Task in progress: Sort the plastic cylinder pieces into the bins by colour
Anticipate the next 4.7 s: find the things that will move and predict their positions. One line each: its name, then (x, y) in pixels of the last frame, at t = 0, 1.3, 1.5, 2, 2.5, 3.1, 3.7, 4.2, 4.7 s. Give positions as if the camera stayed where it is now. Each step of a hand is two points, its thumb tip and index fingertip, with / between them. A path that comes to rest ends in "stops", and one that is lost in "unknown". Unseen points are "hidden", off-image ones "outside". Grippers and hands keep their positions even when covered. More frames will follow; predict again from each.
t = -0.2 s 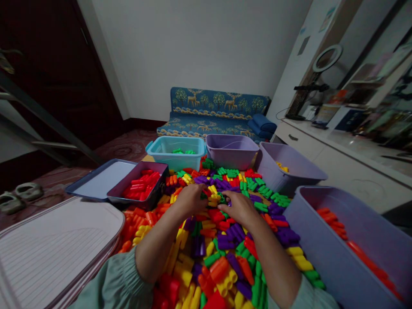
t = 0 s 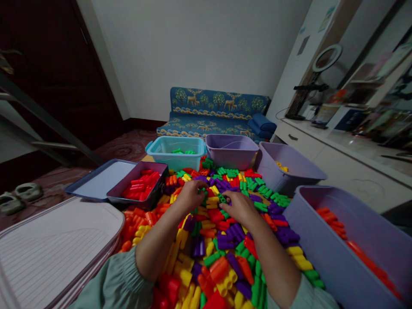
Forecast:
bunch of green plastic cylinder pieces: (213, 195) (210, 185) (210, 184) (212, 187) (206, 181) (181, 153) stops
left hand: (202, 193)/(209, 188) (218, 190)/(217, 185) (218, 189)/(216, 188) (219, 193)/(213, 197) (209, 182)/(209, 181) (176, 146)/(179, 146) unknown
right hand: (222, 204)/(221, 197) (215, 194)/(215, 182) (213, 196)/(215, 177) (217, 190)/(215, 183) (214, 189)/(215, 176) (238, 176)/(226, 177) (223, 136)/(207, 142) (198, 161)/(198, 167) (233, 224)/(233, 213)

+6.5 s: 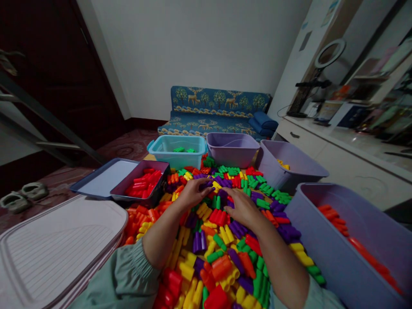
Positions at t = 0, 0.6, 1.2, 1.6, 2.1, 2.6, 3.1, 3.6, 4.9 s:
bunch of purple plastic cylinder pieces: (219, 192) (220, 191) (216, 190) (216, 188) (216, 186) (218, 187) (219, 190) (221, 187) (236, 130)
left hand: (214, 189)/(214, 181) (214, 191)/(215, 181) (221, 197)/(222, 183) (219, 194)/(219, 182) (218, 190)/(218, 183) (217, 187)/(219, 183) (216, 189)/(217, 189) (212, 181)/(213, 184) (234, 130)/(236, 125)
right hand: (227, 206)/(223, 190) (228, 196)/(223, 190) (220, 196)/(219, 192) (220, 195)/(220, 193) (219, 195)/(220, 193) (218, 194)/(218, 182) (217, 197)/(217, 184) (222, 193)/(221, 181) (234, 135)/(236, 133)

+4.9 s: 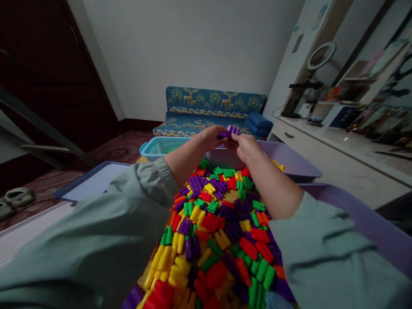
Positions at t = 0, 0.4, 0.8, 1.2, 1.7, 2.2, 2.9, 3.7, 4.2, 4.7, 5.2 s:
pile of mixed-colour plastic cylinder pieces: (216, 232) (216, 232) (216, 232) (216, 232) (213, 236) (213, 226) (212, 226) (214, 217) stops
left hand: (228, 132)/(231, 127) (222, 154)/(218, 143) (221, 175)/(220, 162) (188, 273)/(208, 250) outside (151, 305)/(172, 276) outside/(166, 264) (201, 289)/(197, 235) (175, 216)/(180, 195) (121, 235)/(125, 211) (142, 249)/(155, 219)
right hand: (229, 137)/(230, 135) (222, 154)/(224, 154) (218, 175)/(220, 169) (221, 279)/(210, 249) outside (227, 233)/(215, 213) outside/(177, 293) (219, 264)/(196, 242) (192, 306)/(184, 264) (174, 259)/(168, 238) (152, 254)/(150, 228)

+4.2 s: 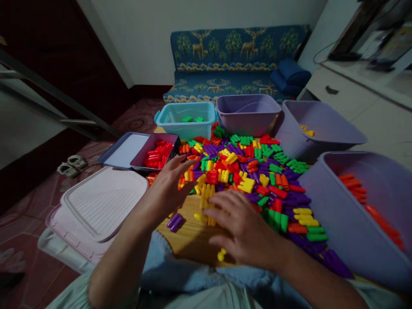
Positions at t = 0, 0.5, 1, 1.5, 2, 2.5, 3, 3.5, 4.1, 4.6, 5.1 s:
left hand: (195, 179)/(197, 162) (154, 191)/(153, 174) (171, 201)/(177, 180) (214, 196)/(221, 167) (223, 206)/(228, 177) (223, 208)/(228, 178) (212, 196)/(218, 168) (191, 244)/(210, 228) (198, 197)/(206, 181) (161, 217)/(184, 198) (199, 200)/(213, 182)
right hand: (212, 239)/(205, 214) (196, 209)/(190, 195) (179, 205)/(175, 187) (223, 177)/(219, 166) (281, 225)/(299, 201) (260, 197)/(272, 177) (224, 185)/(225, 161) (239, 256)/(225, 242) (231, 182)/(228, 174) (227, 239)/(217, 212) (224, 211)/(219, 205)

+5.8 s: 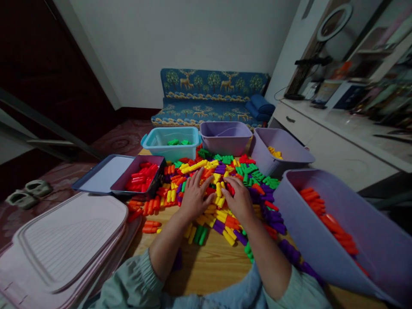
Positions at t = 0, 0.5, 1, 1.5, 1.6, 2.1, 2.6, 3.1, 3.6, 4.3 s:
bunch of yellow plastic cylinder pieces: hidden hidden (210, 179) (211, 178) (211, 178) (209, 167) (214, 173) stops
left hand: (214, 194)/(213, 178) (211, 193)/(214, 178) (195, 169)/(199, 166) (193, 168)/(196, 163) (194, 168)/(197, 161) (198, 163)/(199, 161) (208, 170)/(209, 169) (201, 164)/(206, 169) (207, 169)/(205, 170) (208, 168)/(205, 168)
right hand: (225, 188)/(222, 179) (225, 189)/(221, 179) (214, 185)/(209, 176) (219, 182)/(212, 176) (218, 181)/(212, 176) (221, 171)/(218, 168) (218, 172)/(218, 167) (222, 173)/(223, 171) (224, 178)/(220, 172) (216, 175)/(214, 175)

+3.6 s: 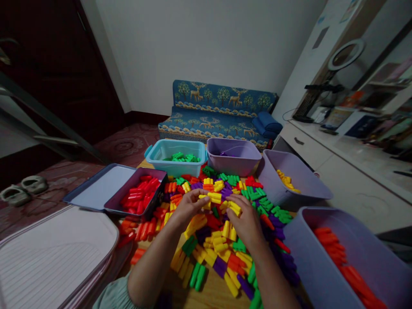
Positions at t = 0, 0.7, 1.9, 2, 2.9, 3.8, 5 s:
bunch of yellow plastic cylinder pieces: (218, 201) (221, 205) (222, 205) (224, 203) (263, 187) (293, 184) (293, 184)
bunch of yellow plastic cylinder pieces: hidden hidden hidden hidden hidden (229, 209) (221, 206)
left hand: (213, 198)/(210, 197) (215, 197)/(210, 194) (217, 204)/(219, 195) (218, 204)/(220, 194) (267, 186)/(261, 176) (205, 199)/(204, 192) (211, 197)/(205, 192)
right hand: (230, 208)/(226, 199) (222, 206)/(220, 204) (218, 208)/(219, 203) (218, 207)/(219, 202) (264, 187)/(265, 182) (234, 214)/(235, 207) (217, 212)/(220, 206)

